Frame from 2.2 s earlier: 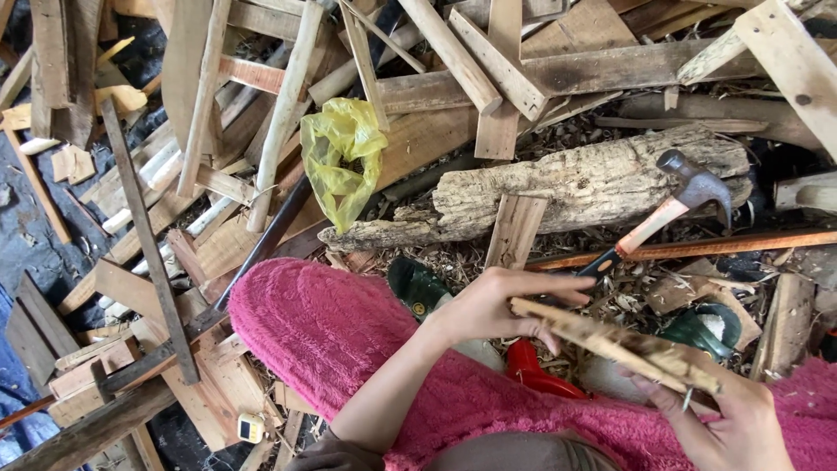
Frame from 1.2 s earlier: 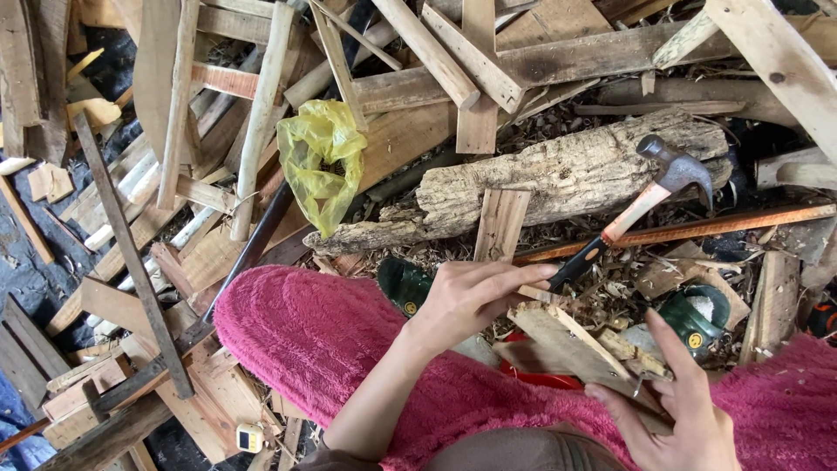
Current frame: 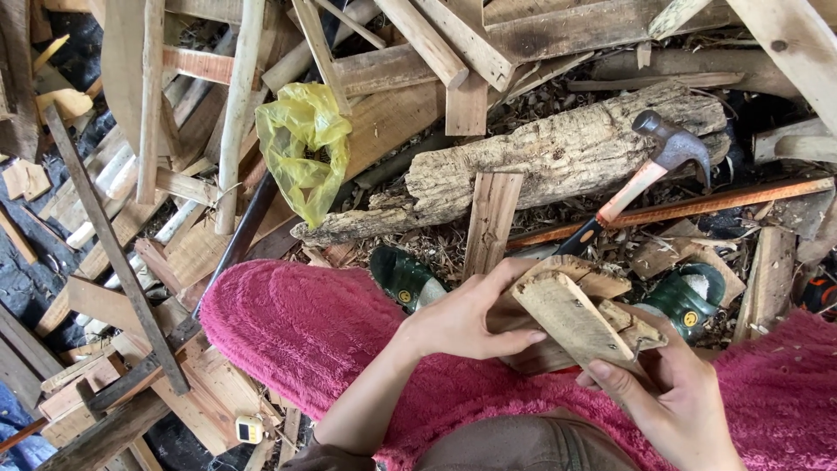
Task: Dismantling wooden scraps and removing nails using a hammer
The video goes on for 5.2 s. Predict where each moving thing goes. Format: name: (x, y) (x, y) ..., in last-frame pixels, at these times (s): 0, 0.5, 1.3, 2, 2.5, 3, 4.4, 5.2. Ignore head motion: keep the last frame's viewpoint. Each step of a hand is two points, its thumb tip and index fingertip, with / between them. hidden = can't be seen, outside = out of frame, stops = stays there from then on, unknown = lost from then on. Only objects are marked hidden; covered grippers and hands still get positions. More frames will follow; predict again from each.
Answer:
pale boards nailed crosswise: (585, 324) (576, 326) (622, 307) (641, 317) (648, 306) (653, 332) (726, 193) (690, 137)
brown plank with splintered end: (549, 281) (539, 284) (569, 254) (593, 250) (587, 242) (590, 264) (534, 229) (510, 163)
left hand: (534, 338)/(546, 266) (520, 328)/(523, 322) (534, 299)/(539, 286) (535, 275)/(544, 252) (541, 275)/(546, 252) (547, 306)/(555, 301) (523, 217)/(537, 210) (500, 150)/(424, 119)
right hand: (595, 373)/(619, 317) (601, 369)/(603, 317) (656, 346)/(685, 281) (687, 358)/(750, 253) (686, 352)/(765, 244) (684, 364)/(813, 292) (767, 167)/(752, 143) (738, 104)/(718, 103)

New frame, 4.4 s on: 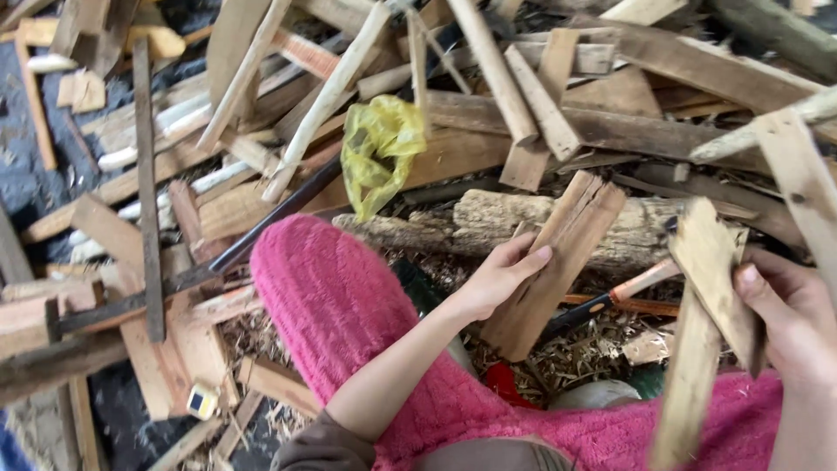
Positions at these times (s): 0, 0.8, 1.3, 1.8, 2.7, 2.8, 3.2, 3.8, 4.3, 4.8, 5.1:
pale boards nailed crosswise: (706, 288) (692, 232) (686, 235) (668, 260) (681, 309) (671, 307) (660, 305) (653, 293) (657, 222) (640, 242) (634, 240)
brown plank with splintered end: (555, 264) (558, 199) (525, 184) stops
left hand: (545, 253)/(557, 252) (549, 190)/(499, 144) (650, 296)/(648, 307) (626, 312)/(623, 305) (620, 304)/(668, 259) (621, 316)/(697, 264) (628, 308)/(693, 268) (646, 273)/(688, 259) (621, 239)/(632, 244) (624, 258)/(631, 275) (637, 251)/(622, 287)
right hand: (743, 275)/(734, 254) (735, 216)/(719, 212) (808, 228)/(828, 169) (794, 245)/(744, 210) (786, 276)/(739, 274) (771, 271)/(729, 276) (740, 257)/(709, 267) (737, 254)/(710, 265) (755, 197)/(725, 223) (734, 204)/(725, 241) (727, 209)/(707, 227)

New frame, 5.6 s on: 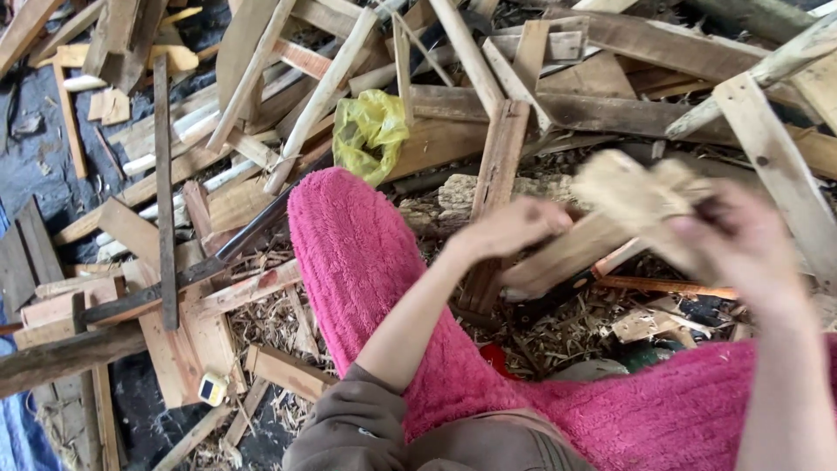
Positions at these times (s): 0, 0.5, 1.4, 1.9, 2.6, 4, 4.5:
pale boards nailed crosswise: (628, 209) (617, 231) (674, 232) (566, 240) (551, 230) (534, 223) (535, 223)
brown plank with splintered end: (500, 160) (491, 156) (445, 156) stops
short weathered plank with nail holes: (483, 285) (483, 285) (516, 246) (500, 241) (495, 244) (487, 235) (488, 236)
left hand: (562, 220)/(568, 234) (488, 156)/(470, 140) (500, 262)/(500, 257) (490, 259)/(491, 248) (491, 260)/(490, 251) (493, 251)/(491, 241) (494, 252)/(489, 245)
right hand: (678, 222)/(680, 191) (654, 230)/(653, 222) (721, 249)/(722, 227) (604, 239)/(597, 229) (589, 213)/(596, 208) (560, 209)/(569, 196) (560, 209)/(568, 195)

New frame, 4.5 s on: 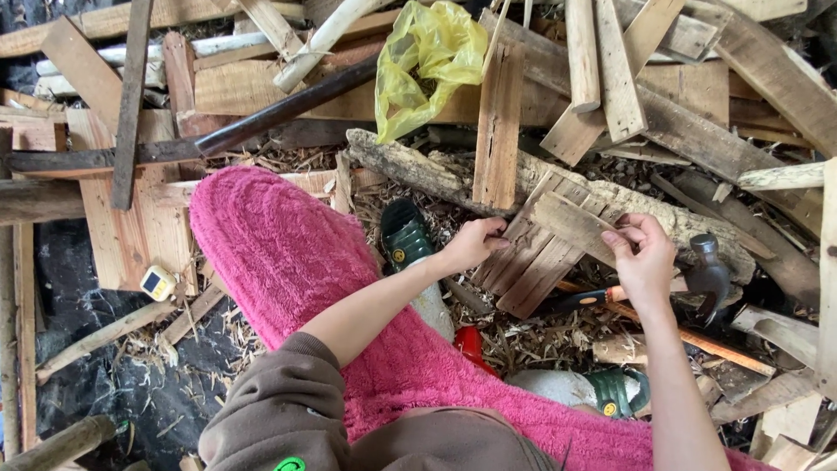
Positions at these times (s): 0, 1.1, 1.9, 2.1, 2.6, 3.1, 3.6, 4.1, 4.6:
left hand: (510, 246)/(507, 236) (501, 246)/(508, 229) (503, 244)/(507, 224) (504, 242)/(504, 235) (516, 244)/(490, 240) (517, 268)/(513, 257) stops

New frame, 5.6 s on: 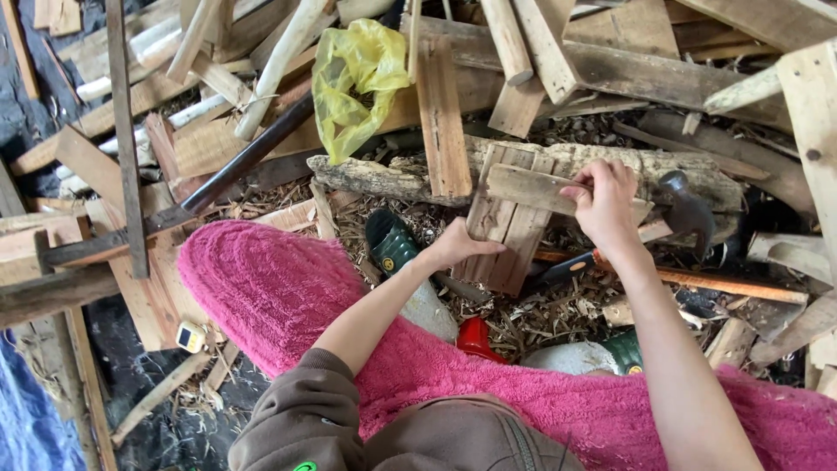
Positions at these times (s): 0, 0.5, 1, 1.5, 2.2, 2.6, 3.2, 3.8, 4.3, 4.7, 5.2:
claw hammer with black grip: (646, 234) (646, 234) (646, 234) (646, 234) (646, 234) (611, 238) (605, 273) (498, 347) (428, 305) (424, 243) (428, 232)
short weathered plank with nail holes: (490, 217) (490, 220) (490, 217) (488, 220) (492, 237) stops
left hand: (507, 253)/(496, 243) (508, 256)/(495, 245) (506, 254)/(493, 243) (505, 257)/(488, 239) (548, 245)/(534, 232) (586, 305)/(573, 274) (590, 316)/(595, 299) (497, 350)/(480, 344) (429, 319)/(410, 310) (449, 252)/(429, 273) (452, 246)/(436, 267)
right hand: (557, 187)/(577, 181) (555, 187)/(571, 179) (544, 191)/(572, 180) (544, 191)/(570, 181) (538, 191)/(575, 176) (539, 188)/(580, 171) (547, 191)/(581, 155) (530, 194)/(597, 160) (544, 200)/(607, 149) (538, 203)/(605, 146) (527, 203)/(612, 140)

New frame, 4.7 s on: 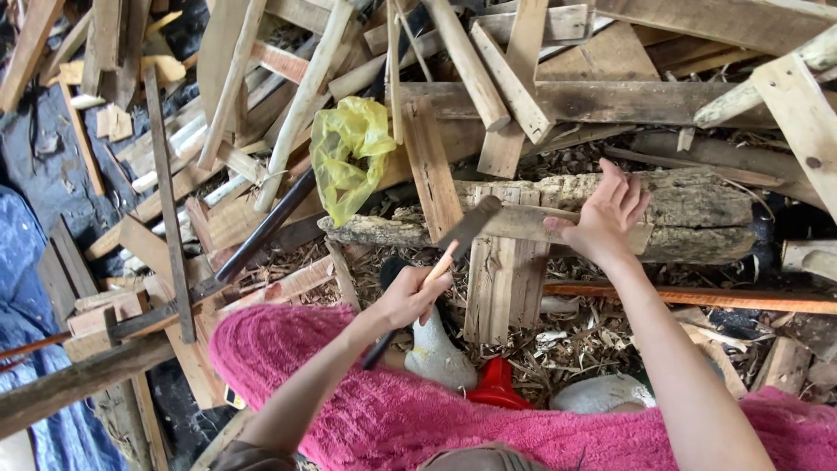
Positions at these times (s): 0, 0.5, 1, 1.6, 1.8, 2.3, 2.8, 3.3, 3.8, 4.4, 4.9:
claw hammer with black grip: (437, 271) (444, 261) (446, 267) (446, 260) (449, 255) (456, 252) (461, 256) (459, 249) (458, 271) (484, 290) (612, 280)
pale boards nailed crosswise: (530, 229) (528, 230) (530, 226) (533, 224) (536, 230) (533, 225) (538, 218) (545, 213) (548, 210) (531, 237) (531, 237)
left hand: (449, 280)/(432, 302) (452, 274)/(438, 296) (453, 280)/(445, 300) (460, 268)/(449, 295) (458, 267)/(454, 290) (466, 262)/(460, 294) (470, 270)/(460, 297) (466, 261)/(454, 286) (474, 279)/(455, 304) (518, 309)/(504, 333) (471, 320)/(451, 331)
right hand: (539, 220)/(599, 155) (527, 222)/(607, 148) (540, 219)/(610, 148) (544, 210)/(613, 145) (551, 218)/(616, 151) (542, 213)/(613, 142) (544, 200)/(617, 141) (555, 205)/(618, 143) (558, 197)/(605, 151) (499, 229)/(524, 222) (595, 246)/(581, 245)

